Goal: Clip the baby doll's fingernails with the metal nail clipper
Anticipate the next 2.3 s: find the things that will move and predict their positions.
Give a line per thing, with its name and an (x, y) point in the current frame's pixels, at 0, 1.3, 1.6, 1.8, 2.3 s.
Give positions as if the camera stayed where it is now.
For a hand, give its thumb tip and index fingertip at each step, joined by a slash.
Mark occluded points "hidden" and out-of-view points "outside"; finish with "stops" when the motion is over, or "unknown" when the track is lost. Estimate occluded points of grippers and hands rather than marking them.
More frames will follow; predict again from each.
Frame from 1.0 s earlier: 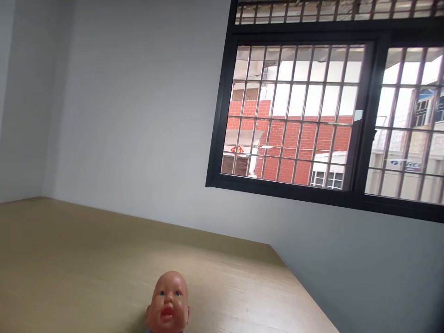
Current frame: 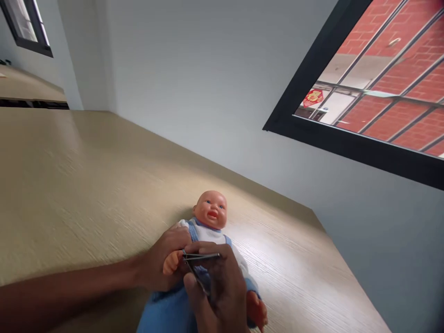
metal nail clipper: (199, 263) (192, 273) (190, 278) (188, 284) (176, 311)
right hand: (190, 267)/(196, 252) (182, 292)/(189, 264) (177, 294)/(186, 269) (177, 302)/(182, 275) (184, 293)/(174, 281)

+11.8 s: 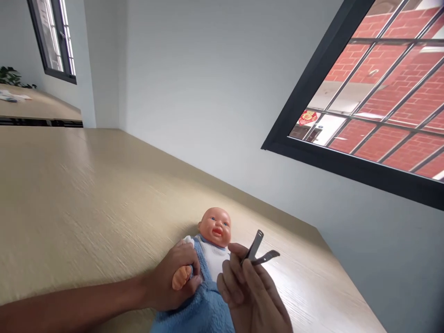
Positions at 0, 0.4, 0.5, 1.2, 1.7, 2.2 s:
metal nail clipper: (257, 252) (229, 273) (225, 276) (224, 288) (210, 279) (223, 294)
left hand: (198, 280)/(195, 279) (200, 280)/(196, 279) (199, 283)/(195, 279) (200, 281)/(195, 279) (178, 287)/(193, 274) (222, 287)/(241, 289)
right hand: (248, 259)/(228, 247) (213, 263)/(219, 240) (209, 267)/(212, 248) (208, 273)/(207, 265) (180, 301)/(192, 257) (193, 313)/(215, 283)

